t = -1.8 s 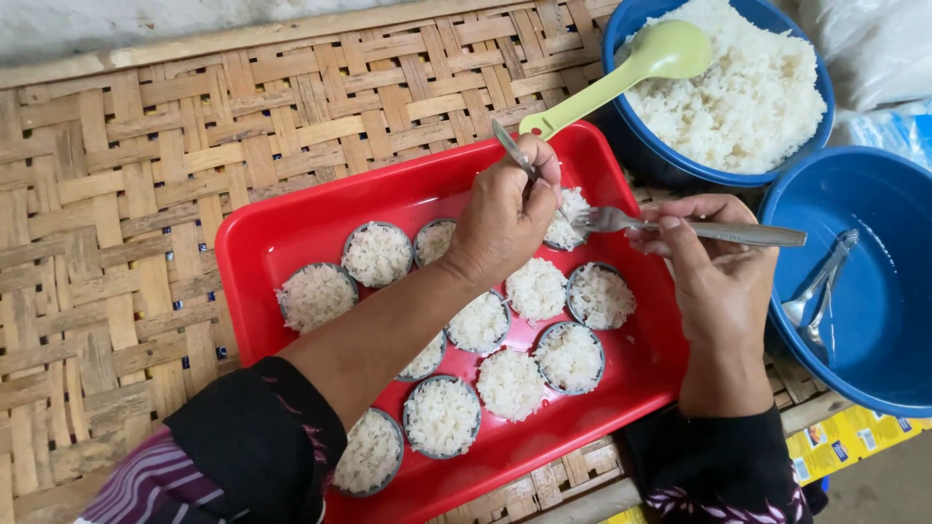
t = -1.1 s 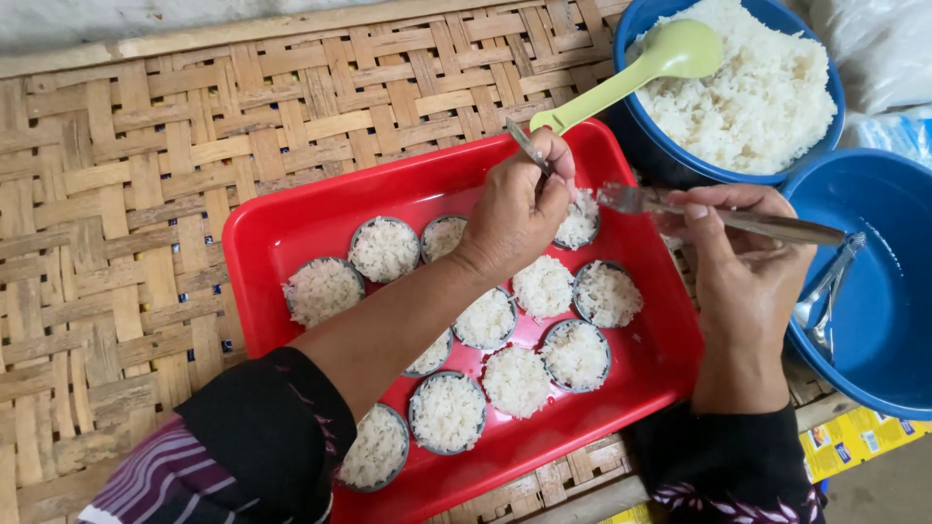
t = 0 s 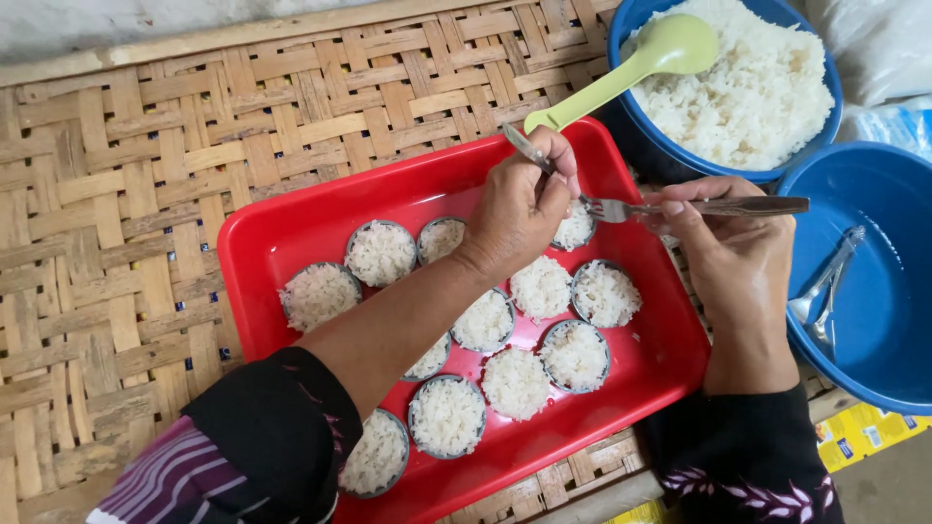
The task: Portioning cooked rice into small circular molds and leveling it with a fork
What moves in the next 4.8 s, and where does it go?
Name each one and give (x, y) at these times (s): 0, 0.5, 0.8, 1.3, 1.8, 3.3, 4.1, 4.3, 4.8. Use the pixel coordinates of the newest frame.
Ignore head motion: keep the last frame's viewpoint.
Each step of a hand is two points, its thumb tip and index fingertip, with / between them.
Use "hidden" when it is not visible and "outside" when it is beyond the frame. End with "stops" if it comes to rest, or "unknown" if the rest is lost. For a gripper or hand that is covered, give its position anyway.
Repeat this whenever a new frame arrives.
metal fork: (546, 164) (536, 158) (532, 161) (541, 166) (520, 158) (498, 136) (510, 152) (513, 155) (506, 146)
metal fork: (692, 208) (708, 205) (694, 204) (710, 202) (673, 201) (656, 199) (657, 207) (699, 210) (668, 229)
left hand: (559, 184)/(567, 175) (555, 178)/(560, 172) (546, 179)/(553, 171) (556, 186)/(559, 178) (534, 175)/(536, 165) (526, 144)/(525, 141) (534, 167)/(535, 164) (531, 174)/(532, 168) (529, 158)/(528, 156)
right hand: (670, 205)/(676, 197) (692, 198)/(700, 188) (681, 197)/(688, 187) (695, 195)/(707, 185) (656, 196)/(660, 188) (650, 193)/(654, 184) (644, 197)/(650, 191) (685, 199)/(695, 190) (649, 231)/(660, 222)

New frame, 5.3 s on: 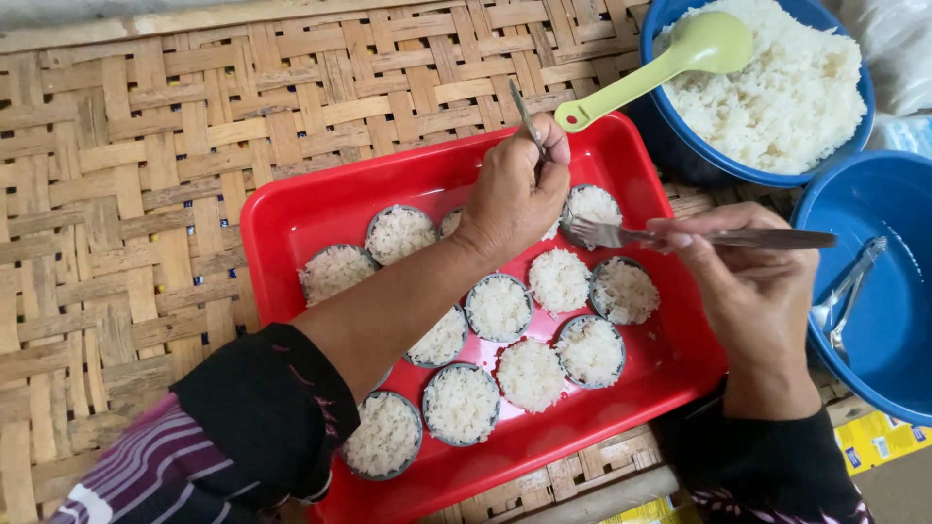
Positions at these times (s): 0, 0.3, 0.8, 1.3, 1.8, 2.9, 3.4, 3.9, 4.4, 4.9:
metal fork: (542, 150) (539, 146) (558, 155) (567, 163) (581, 161) (547, 157) (560, 170) (600, 215) (614, 228) (604, 223)
metal fork: (696, 237) (701, 229) (726, 242) (757, 248) (706, 248) (733, 247) (790, 319) (794, 344) (785, 341) (795, 353)
left hand: (555, 168)/(558, 164) (561, 160)/(557, 161) (573, 174)/(574, 169) (584, 187)/(585, 181) (598, 185)/(602, 179) (566, 179)/(564, 174) (583, 195)/(586, 189) (618, 241)/(621, 236) (630, 255)/(632, 249) (615, 250)/(623, 243)
right hand: (673, 238)/(685, 229) (683, 227)/(696, 217) (702, 235)/(722, 229) (723, 231)/(746, 221) (682, 240)/(698, 233) (713, 236)/(729, 231) (783, 306)/(808, 307) (789, 333)/(817, 340) (777, 324)/(809, 335) (774, 333)/(811, 345)

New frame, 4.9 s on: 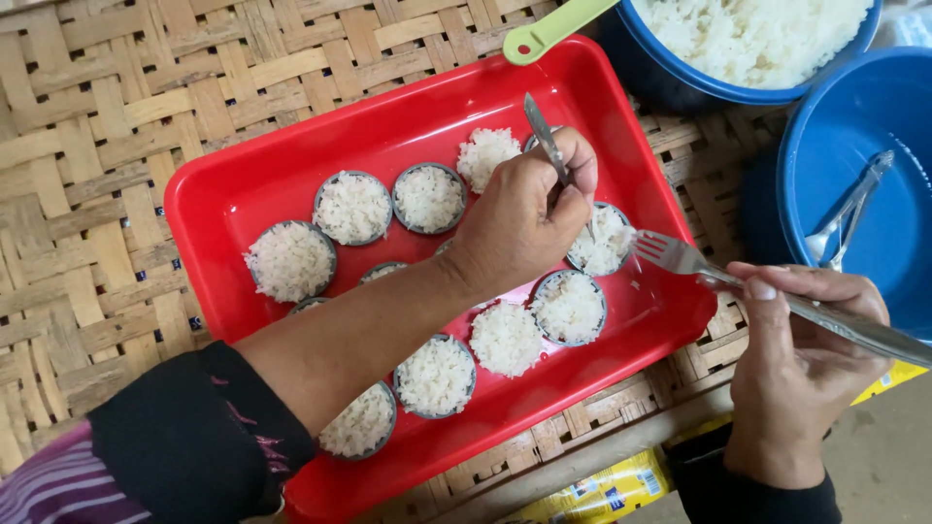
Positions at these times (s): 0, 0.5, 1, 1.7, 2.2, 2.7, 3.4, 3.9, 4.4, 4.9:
metal fork: (562, 170) (580, 177) (578, 178) (548, 187) (541, 190) (543, 195) (550, 190) (550, 184) (543, 157) (550, 181)
metal fork: (778, 297) (738, 287) (747, 284) (733, 285) (756, 280) (743, 265) (717, 260) (737, 269) (735, 274) (759, 285)
left hand: (577, 201)/(584, 192) (603, 205)/(607, 200) (596, 208)/(598, 200) (563, 212)/(567, 206) (563, 216)/(569, 209) (560, 221)/(564, 219) (566, 213)/(569, 207) (571, 210)/(569, 203) (573, 184)/(575, 185) (570, 207)/(573, 201)
right hand: (756, 277)/(795, 288) (710, 271)/(734, 276) (725, 269)/(746, 271) (710, 272)/(733, 272) (722, 260)/(752, 263) (724, 240)/(754, 247) (695, 243)/(717, 241) (714, 248)/(743, 251) (706, 263)/(737, 263) (717, 278)/(759, 283)

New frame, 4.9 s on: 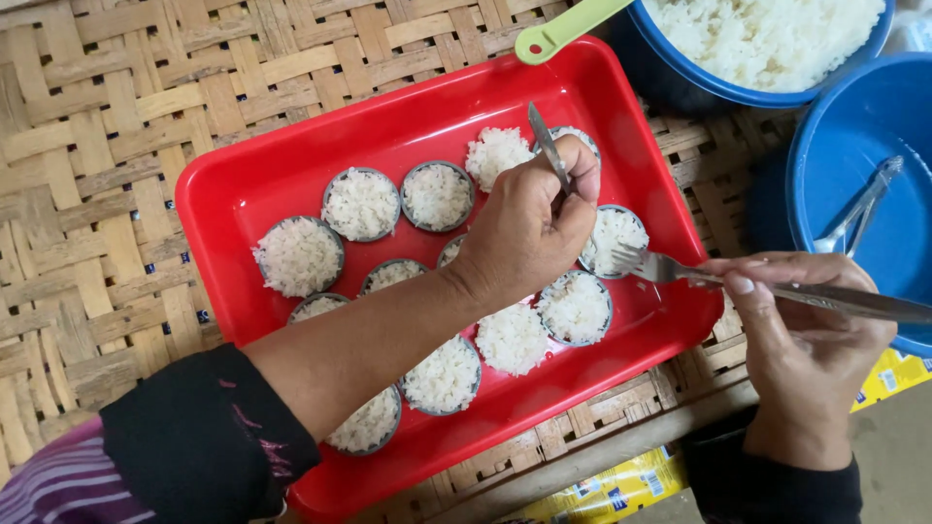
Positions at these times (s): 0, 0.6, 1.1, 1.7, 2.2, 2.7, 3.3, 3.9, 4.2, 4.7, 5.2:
metal fork: (562, 178) (575, 181) (585, 193) (599, 192) (579, 184) (555, 163) (559, 173) (519, 232) (508, 231) (514, 234) (521, 226)
metal fork: (772, 287) (780, 295) (782, 287) (779, 289) (757, 299) (736, 289) (754, 304) (733, 318) (739, 315) (730, 313) (710, 306)
left hand: (582, 204)/(586, 198) (597, 212)/(599, 208) (607, 224)/(603, 217) (614, 219)/(619, 211) (602, 213)/(599, 209) (579, 197)/(582, 190) (581, 204)/(584, 199) (541, 265)/(543, 262) (532, 261)/(533, 258) (536, 265)/(537, 263) (545, 261)/(544, 260)
right hand: (729, 278)/(772, 284) (753, 281)/(794, 285) (746, 265)/(793, 276) (737, 267)/(778, 273) (718, 276)/(749, 281) (695, 281)/(733, 281) (725, 296)/(764, 294) (706, 308)/(742, 309) (721, 309)/(767, 309) (703, 304)/(743, 306) (677, 296)/(709, 297)

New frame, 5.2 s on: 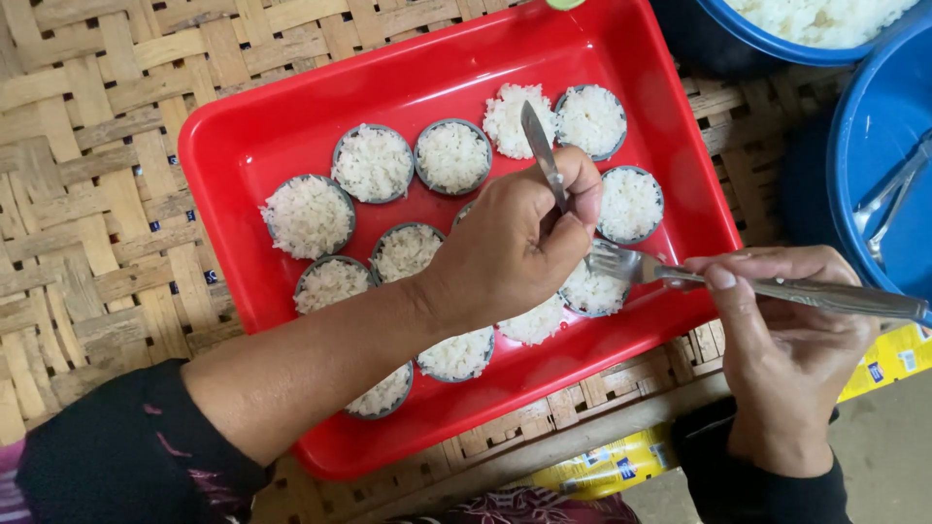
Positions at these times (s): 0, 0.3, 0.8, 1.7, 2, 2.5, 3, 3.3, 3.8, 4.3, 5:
metal fork: (559, 191) (542, 181) (529, 169) (534, 199) (541, 201) (546, 191) (562, 201) (578, 223) (566, 212) (563, 210) (561, 201)
metal fork: (754, 285) (741, 274) (755, 282) (747, 297) (755, 307) (770, 303) (774, 307) (766, 315) (771, 287) (768, 273) (772, 338)
left hand: (583, 230)/(584, 229) (569, 214)/(572, 214) (550, 203)/(566, 195) (557, 228)/(559, 226) (562, 234)/(566, 228) (572, 227)/(569, 224) (584, 242)/(585, 238) (596, 262)/(599, 255) (585, 245)/(586, 238) (582, 241)/(586, 235) (583, 233)/(585, 227)
right hand: (718, 273)/(754, 276) (717, 263)/(748, 263) (742, 266)/(782, 267) (710, 288)/(741, 287) (735, 298)/(777, 298) (759, 294)/(801, 290) (766, 297)/(802, 294) (747, 300)/(793, 302) (763, 280)/(807, 285) (746, 262)/(785, 263) (718, 330)/(759, 324)

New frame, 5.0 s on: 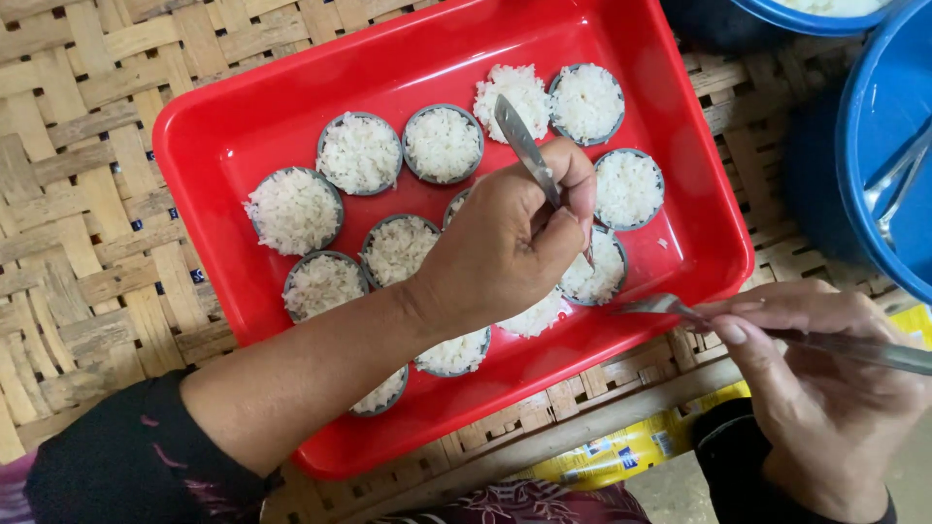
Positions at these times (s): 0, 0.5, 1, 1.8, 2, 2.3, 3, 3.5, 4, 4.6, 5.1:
metal fork: (552, 194) (551, 195) (550, 199) (560, 213) (550, 196) (518, 168) (532, 199) (464, 142) (497, 155) (504, 176) (476, 155)
metal fork: (778, 333) (764, 351) (769, 367) (755, 343) (759, 333) (727, 340) (743, 367) (760, 274) (709, 296) (740, 285) (737, 284)
left hand: (577, 227)/(578, 221) (574, 232)/(576, 226) (571, 233)/(572, 230) (586, 252)/(585, 246) (579, 227)/(581, 223) (543, 199)/(555, 198) (556, 226)/(560, 227) (500, 175)/(507, 168) (527, 182)/(535, 186) (529, 203)/(536, 209) (505, 172)/(510, 181)
right hand: (721, 324)/(765, 318) (729, 335)/(773, 343) (756, 346)/(793, 347) (714, 325)/(751, 331) (731, 326)/(775, 326) (679, 328)/(712, 329) (710, 357)/(723, 354) (766, 263)/(808, 257) (691, 280)/(718, 276) (707, 258)/(725, 267) (694, 260)/(716, 270)

